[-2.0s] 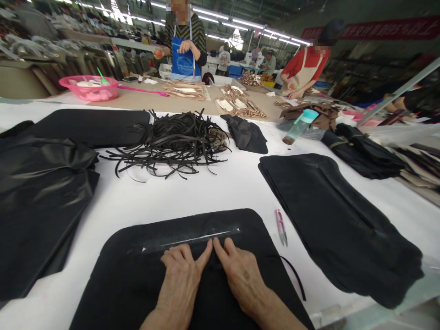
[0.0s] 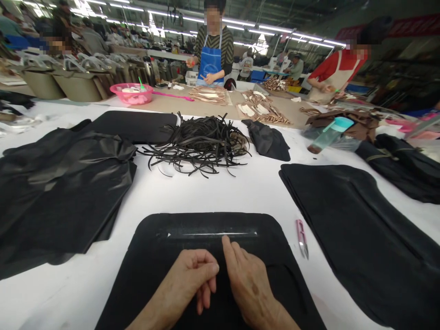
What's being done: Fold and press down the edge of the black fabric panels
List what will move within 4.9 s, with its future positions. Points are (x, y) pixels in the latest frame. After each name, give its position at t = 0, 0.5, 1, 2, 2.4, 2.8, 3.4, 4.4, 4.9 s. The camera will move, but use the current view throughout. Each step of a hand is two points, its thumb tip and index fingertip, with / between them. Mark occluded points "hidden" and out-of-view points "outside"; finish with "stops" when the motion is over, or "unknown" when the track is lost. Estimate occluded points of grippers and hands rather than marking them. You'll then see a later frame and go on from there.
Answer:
black fabric panel with slit: (210, 277) (210, 277) (210, 277) (210, 277) (214, 269) (216, 270) (217, 269) (213, 266) (209, 269)
thin black strip: (292, 275) (218, 242) (218, 229) (217, 230) (220, 227) (220, 228) (220, 228) (217, 228) (209, 231)
left hand: (220, 262)/(216, 276) (172, 231)/(170, 245) (167, 227)/(164, 233) (165, 231)/(173, 231) (161, 248)/(187, 228) (164, 249)/(190, 228) (164, 247)/(195, 229) (167, 245)/(199, 228) (168, 247)/(196, 228)
right hand: (236, 263)/(223, 242) (263, 244)/(268, 256) (257, 228)/(262, 238) (257, 225)/(262, 236) (261, 222)/(265, 234) (258, 221)/(261, 231) (258, 225)/(262, 235) (262, 228)/(258, 230) (241, 241)/(229, 226)

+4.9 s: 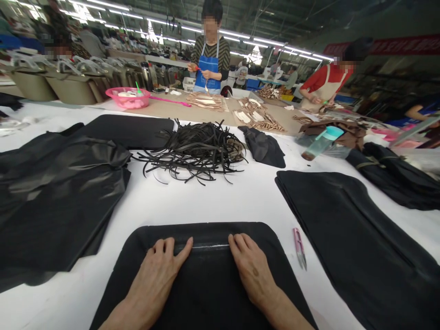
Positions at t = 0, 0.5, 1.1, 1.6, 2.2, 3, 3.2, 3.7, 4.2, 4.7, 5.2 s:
left hand: (162, 260)/(192, 238) (166, 258)/(199, 239) (140, 258)/(161, 243) (169, 253)/(182, 244) (178, 265)/(187, 233) (168, 253)/(174, 259) (164, 251)/(170, 258) (182, 253)/(188, 256) (188, 259)/(194, 257) (185, 267)/(197, 255) (163, 268)/(182, 258)
right hand: (238, 252)/(226, 236) (234, 256)/(217, 237) (263, 249)/(252, 238) (220, 254)/(214, 258) (203, 258)/(198, 263) (248, 254)/(243, 256) (254, 248)/(249, 254) (210, 253)/(205, 254) (209, 257)/(204, 253) (211, 261)/(205, 254) (250, 258)/(240, 252)

